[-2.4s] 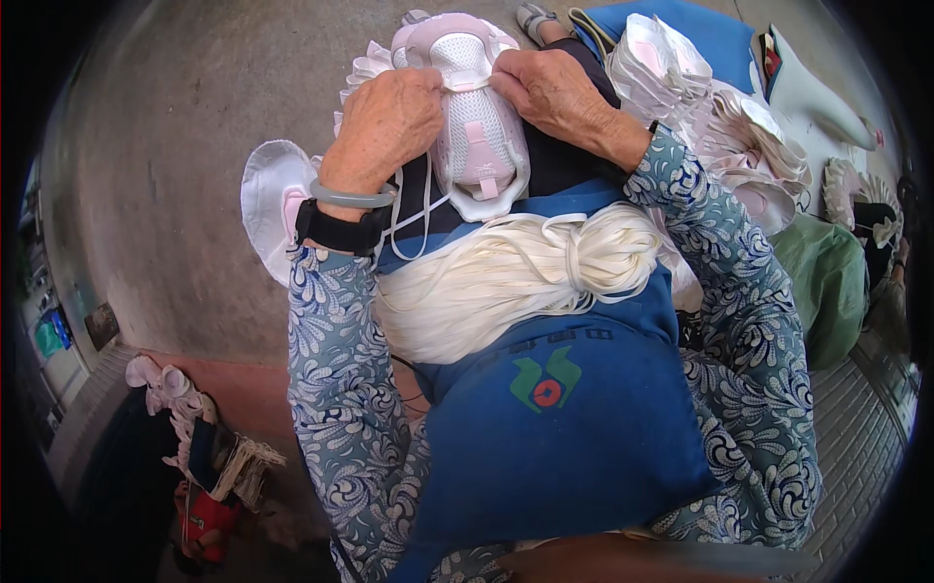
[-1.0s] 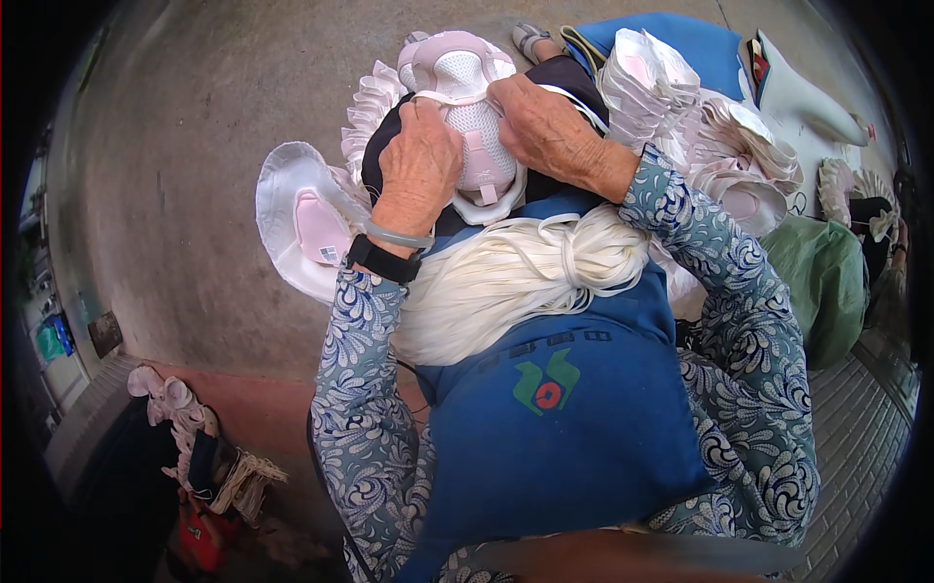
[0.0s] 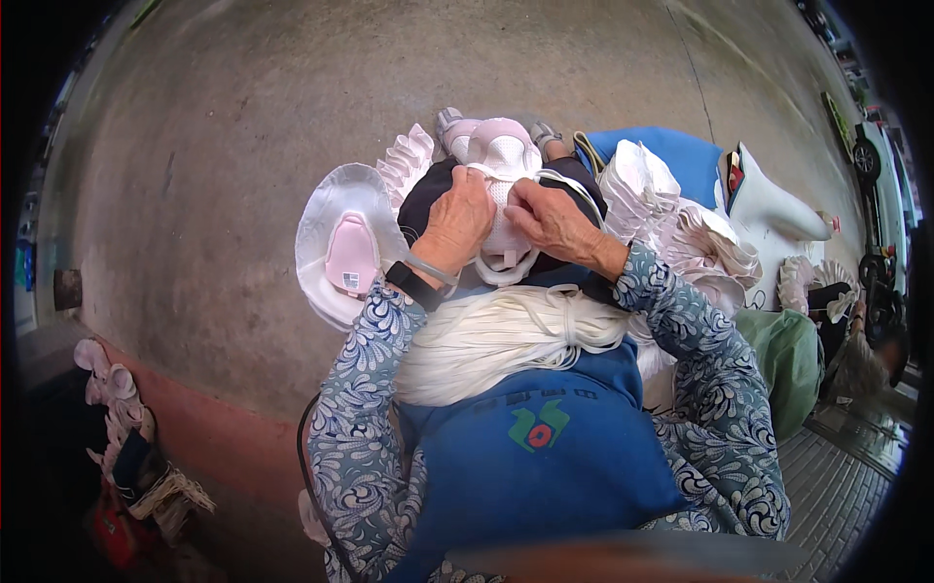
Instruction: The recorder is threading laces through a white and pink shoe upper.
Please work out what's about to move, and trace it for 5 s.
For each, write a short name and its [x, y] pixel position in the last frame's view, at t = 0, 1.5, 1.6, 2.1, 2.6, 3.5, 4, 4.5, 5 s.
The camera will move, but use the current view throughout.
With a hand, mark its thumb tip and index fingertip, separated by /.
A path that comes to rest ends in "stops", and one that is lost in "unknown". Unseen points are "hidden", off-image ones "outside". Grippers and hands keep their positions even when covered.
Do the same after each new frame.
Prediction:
white and pink shoe upper: [499, 189] [522, 198] [521, 196] [532, 203] [532, 203] [512, 192] [514, 197] stops
flat white shoelace: [504, 175] [526, 256] [519, 324] [592, 317] [562, 266] [504, 222] [504, 230] [493, 201] [500, 162]
left hand: [488, 200]/[478, 185] [494, 205]/[495, 231] [519, 204]/[534, 236] [637, 401]/[634, 398] [537, 236]/[545, 262] [518, 237]/[518, 252] [504, 250]/[499, 269] [411, 169]/[430, 176] [406, 147]/[426, 137]
right hand: [507, 212]/[515, 206] [565, 364]/[574, 375] [564, 458]/[571, 456] [580, 259]/[556, 287] [573, 328]/[563, 347] [528, 183]/[531, 178] [537, 176]/[540, 178] [604, 187]/[598, 205] [585, 201]/[575, 216]

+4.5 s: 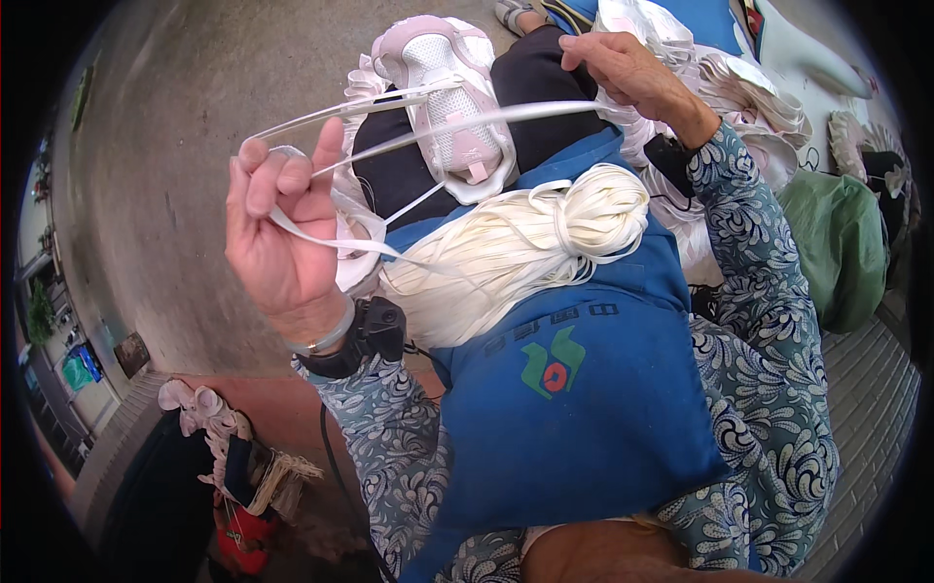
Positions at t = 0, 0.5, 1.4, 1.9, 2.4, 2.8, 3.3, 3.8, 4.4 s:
flat white shoelace: [394, 124] [301, 110] [506, 236] [322, 256] [277, 207] [271, 180] [324, 75] outside [420, 309]
left hand: [259, 157]/[275, 155] [177, 193]/[175, 179] [552, 379]/[544, 384] [289, 347]/[344, 323] [141, 350]/[209, 322] [157, 287]/[218, 289] [253, 147]/[298, 184] [289, 63]/[330, 128] [403, 98]/[426, 105]
right hand: [561, 47]/[567, 71] [540, 71]/[542, 93] [454, 161]/[452, 183] [479, 130]/[463, 127] [401, 139]/[391, 126] [394, 96]/[397, 99] [384, 5]/[360, 10] outside [443, 322]/[443, 289]

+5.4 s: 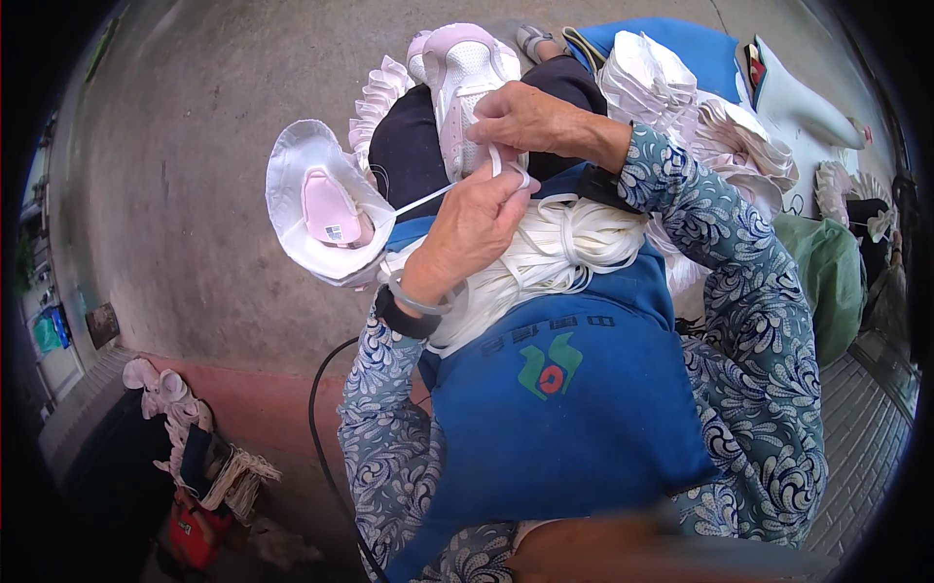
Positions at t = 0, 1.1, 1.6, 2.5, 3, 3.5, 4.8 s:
white and pink shoe upper: [470, 99] [468, 111] stops
flat white shoelace: [499, 160] [523, 100] [466, 101] [478, 99] [466, 98] stops
left hand: [515, 193]/[518, 187] [487, 134]/[496, 152] [203, 267]/[204, 255] [426, 118]/[425, 118] [412, 88]/[407, 88] [427, 129]/[417, 126] [428, 104]/[421, 103]
right hand: [472, 133]/[487, 144] [574, 107]/[573, 126] [604, 79]/[604, 85] [541, 118]/[543, 113] [514, 98]/[517, 95] [507, 100]/[511, 96] [513, 126]/[526, 107]

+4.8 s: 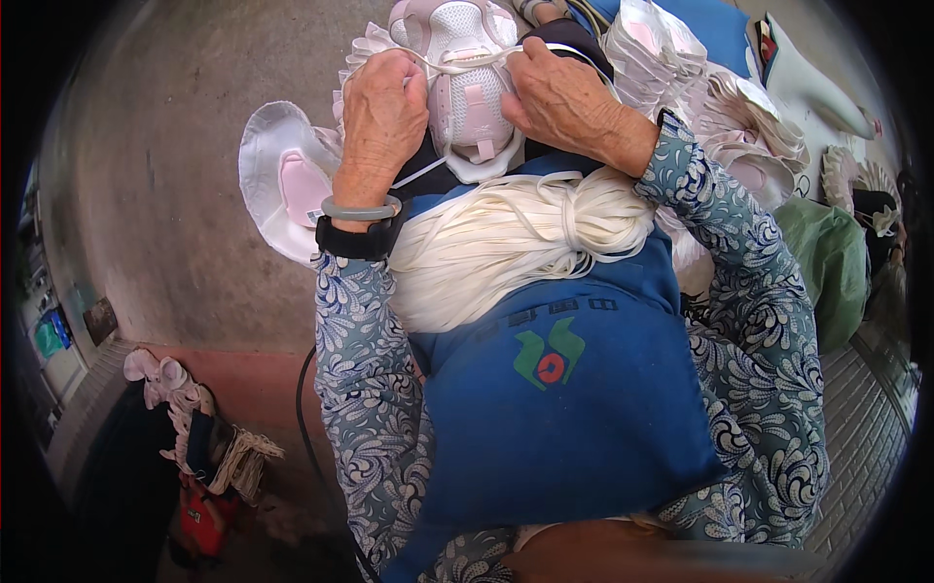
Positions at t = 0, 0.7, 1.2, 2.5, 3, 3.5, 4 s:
flat white shoelace: [464, 63] [467, 63] [453, 62] [449, 62] [435, 54] [483, 202] [586, 173]
left hand: [420, 70]/[413, 69] [437, 67]/[425, 67] [444, 64]/[433, 59] [441, 93]/[440, 60] [445, 84]/[439, 60] [483, 86]/[514, 119] [660, 297]/[653, 293]
right hand: [514, 93]/[528, 73] [510, 89]/[501, 71] [472, 111]/[473, 96] [469, 86]/[479, 76] [464, 88]/[472, 70] [535, 360]/[539, 346] [558, 122]/[540, 154]

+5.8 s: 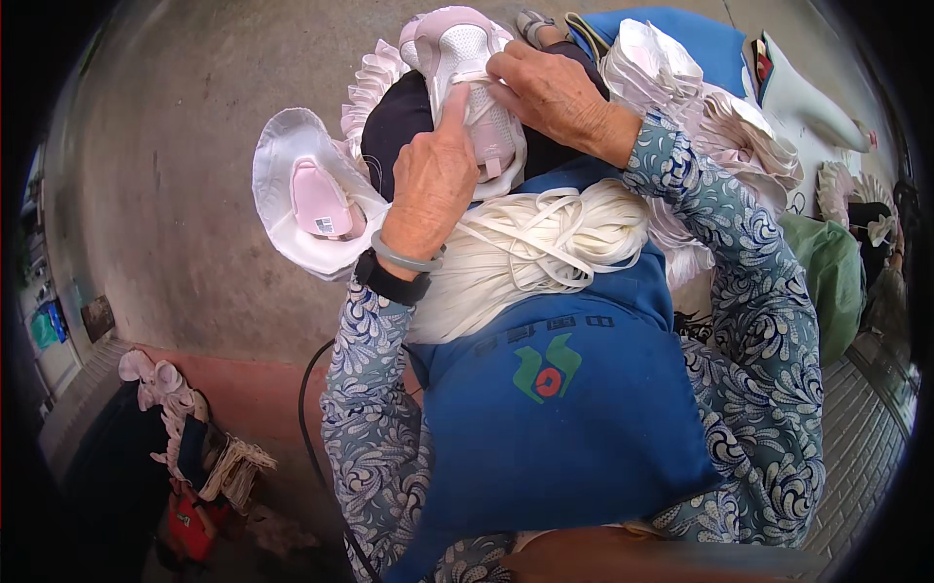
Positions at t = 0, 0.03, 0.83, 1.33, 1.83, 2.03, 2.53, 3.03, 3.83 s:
flat white shoelace: [470, 79] [472, 79] [470, 107] [502, 153] [509, 171] [488, 151] [470, 159] [474, 98] [473, 103]
left hand: [462, 132]/[460, 90] [462, 133]/[461, 90] [466, 151]/[461, 152] [578, 220]/[554, 233] [584, 265]/[564, 267] [575, 271]/[561, 270] [489, 138]/[519, 142] [227, 247]/[230, 235] [373, 146]/[378, 120]
right hand: [500, 87]/[504, 75] [499, 88]/[504, 75] [512, 81]/[525, 87] [523, 132]/[537, 160] [516, 167]/[514, 135] [508, 197]/[520, 187] [490, 229]/[497, 229] [606, 96]/[613, 123] [577, 167]/[560, 154]

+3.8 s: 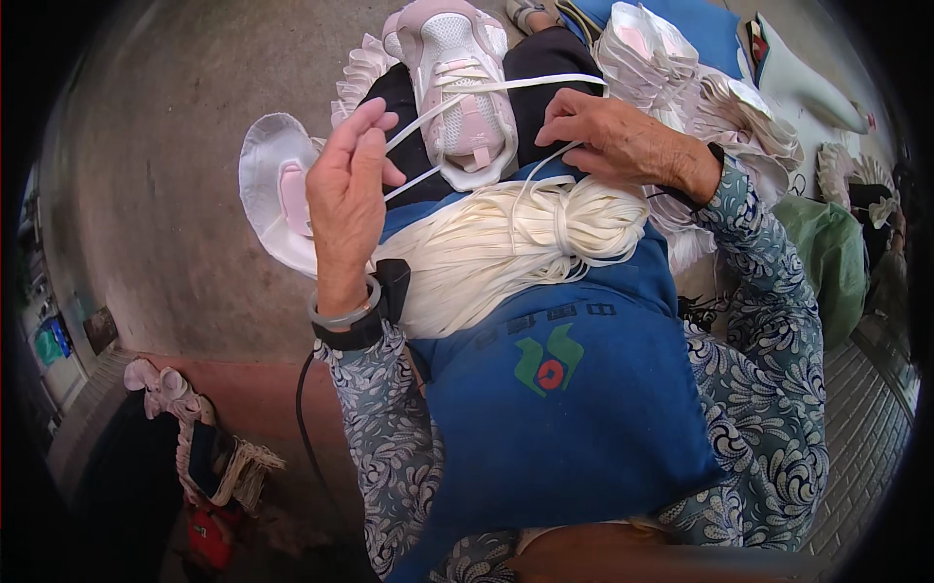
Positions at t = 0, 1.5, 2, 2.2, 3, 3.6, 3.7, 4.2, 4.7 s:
left hand: [362, 140]/[367, 113] [413, 116]/[412, 120] [421, 103]/[415, 108] [428, 103]/[417, 106] [439, 116]/[423, 104] [441, 128]/[422, 86] [443, 124]/[423, 81] [428, 129]/[419, 108] [441, 122]/[442, 101]
right hand: [574, 153]/[556, 140] [540, 101]/[541, 91] [534, 100]/[538, 94] [530, 90]/[531, 84] [504, 89]/[509, 83] [515, 114]/[524, 95] [523, 96]/[527, 89] [506, 107]/[524, 82] [514, 107]/[520, 91]

